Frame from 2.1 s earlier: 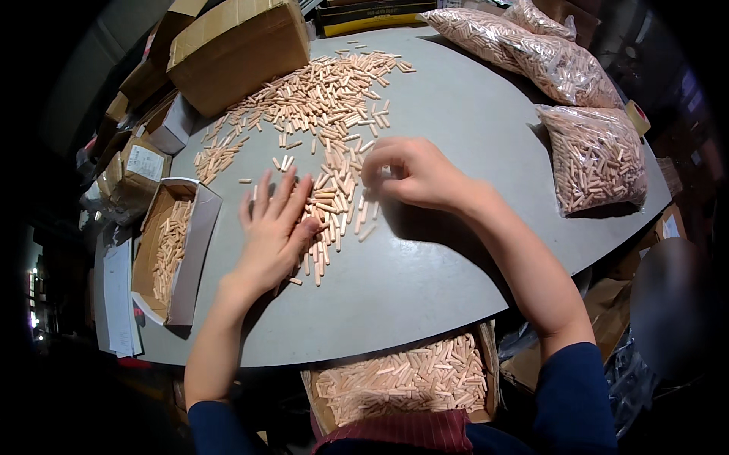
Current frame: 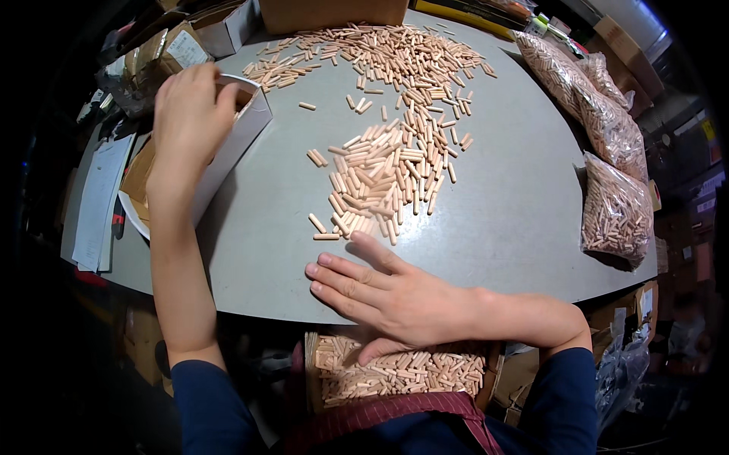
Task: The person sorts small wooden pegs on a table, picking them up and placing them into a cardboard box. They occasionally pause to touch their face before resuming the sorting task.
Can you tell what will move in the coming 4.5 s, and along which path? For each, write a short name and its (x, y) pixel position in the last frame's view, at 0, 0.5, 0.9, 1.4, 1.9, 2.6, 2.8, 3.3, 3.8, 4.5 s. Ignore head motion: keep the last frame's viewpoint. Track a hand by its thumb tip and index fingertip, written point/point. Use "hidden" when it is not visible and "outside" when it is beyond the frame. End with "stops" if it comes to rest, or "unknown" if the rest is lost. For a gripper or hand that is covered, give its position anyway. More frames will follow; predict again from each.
bunch of small wooden pegs: (374, 182) (383, 167) (399, 175) (394, 175) (394, 174) (397, 176) (386, 174) (378, 180) (396, 190) (394, 185)
left hand: (229, 86)/(214, 76) (336, 154)/(328, 150) (366, 200)/(368, 192) (345, 184)/(353, 178) (347, 186)/(356, 175) (361, 198)/(360, 190) (321, 132)/(322, 127) (306, 114)/(307, 98) (385, 226)/(387, 140) (373, 187)/(379, 138)
right hand: (361, 366)/(321, 282) (364, 288)/(375, 247) (420, 175)/(429, 187) (432, 152)/(433, 167) (433, 150)/(437, 164) (427, 156)/(436, 172) (431, 157)/(429, 156) (428, 195)/(403, 193) (472, 114)/(461, 104) (418, 200)/(410, 134)

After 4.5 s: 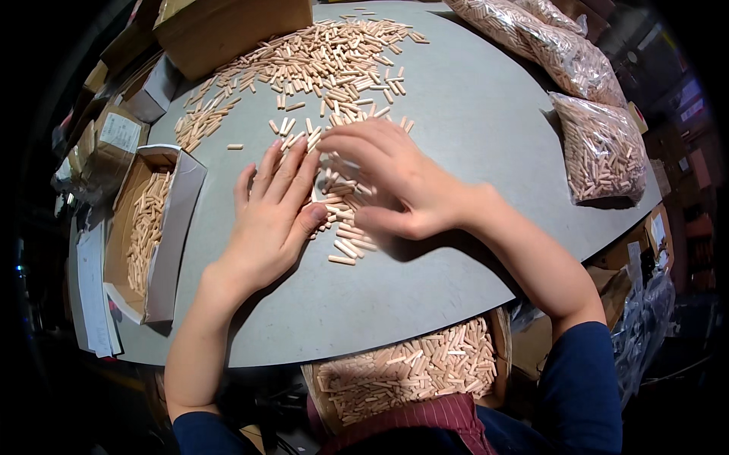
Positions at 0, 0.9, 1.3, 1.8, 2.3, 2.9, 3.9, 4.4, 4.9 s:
bunch of small wooden pegs: (339, 199) (380, 218) (366, 262) (362, 247) (350, 270) (350, 270) (350, 270) (350, 270) (353, 265)
small wooden peg: hidden hidden hidden hidden (318, 318) (318, 318) (318, 318) (292, 299) hidden
left hand: (319, 208)/(311, 155) (401, 319)/(410, 233) (398, 354)/(386, 262) (397, 315)/(374, 223) (264, 263)/(257, 214) (295, 324)/(300, 300) (246, 303)/(242, 301) (279, 311)/(289, 287) (330, 299)/(324, 243)
right hand: (364, 210)/(329, 145) (412, 82)/(399, 81) (404, 86)/(391, 91) (399, 89)/(385, 92) (396, 94)/(384, 93) (403, 104)/(388, 95) (400, 109)/(385, 95) stops

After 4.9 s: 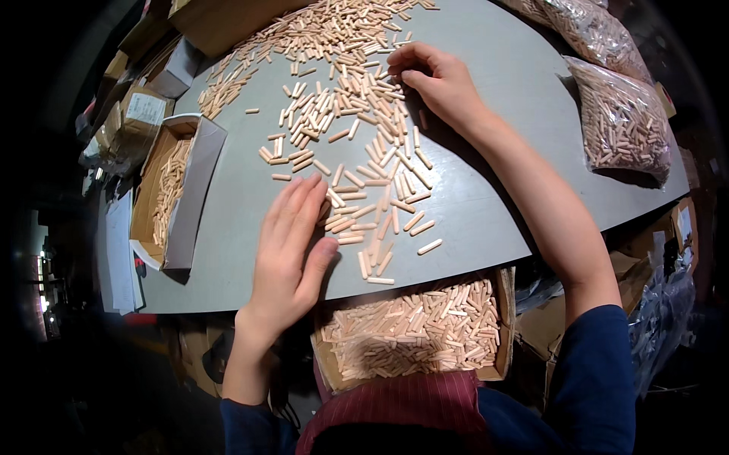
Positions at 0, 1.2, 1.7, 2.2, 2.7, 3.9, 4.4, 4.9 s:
bunch of small wooden pegs: (359, 216) (405, 249) (397, 277) (404, 272) (386, 265) hidden hidden hidden
bunch of small wooden pegs: (325, 116) (325, 116) (325, 116) (325, 116) (325, 116) (360, 119) (388, 179) (364, 181)
left hand: (330, 245)/(325, 190) (413, 326)/(421, 236) (403, 374)/(423, 300) (376, 254)/(386, 241) (341, 228)/(356, 204) (344, 149)/(331, 102) (386, 251)/(373, 175) (382, 258)/(363, 179)

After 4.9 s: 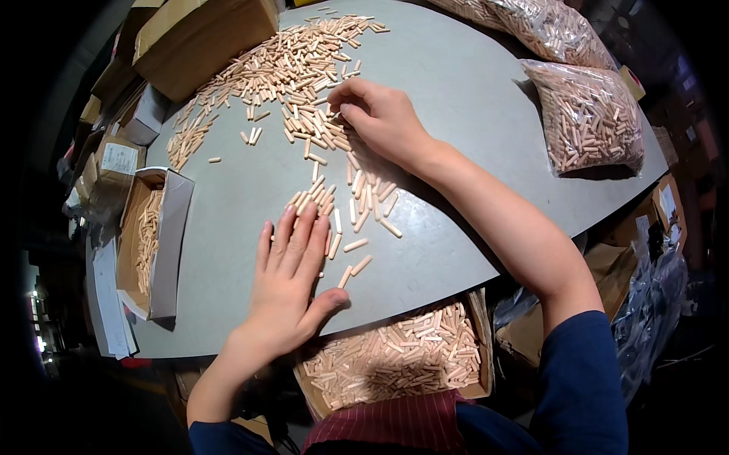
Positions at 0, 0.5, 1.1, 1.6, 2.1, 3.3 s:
bunch of small wooden pegs: (325, 222) (331, 240) (336, 261) (325, 271) stops
left hand: (349, 295)/(323, 220) (286, 229)/(283, 169) (243, 281)/(310, 250) (230, 303)/(268, 246) (238, 328)/(265, 256) (370, 413)/(380, 345)
right hand: (346, 105)/(335, 99) (311, 140)/(312, 114) (333, 101)/(327, 100) (338, 97)/(330, 94) (339, 94)/(331, 90) (332, 102)/(330, 101)

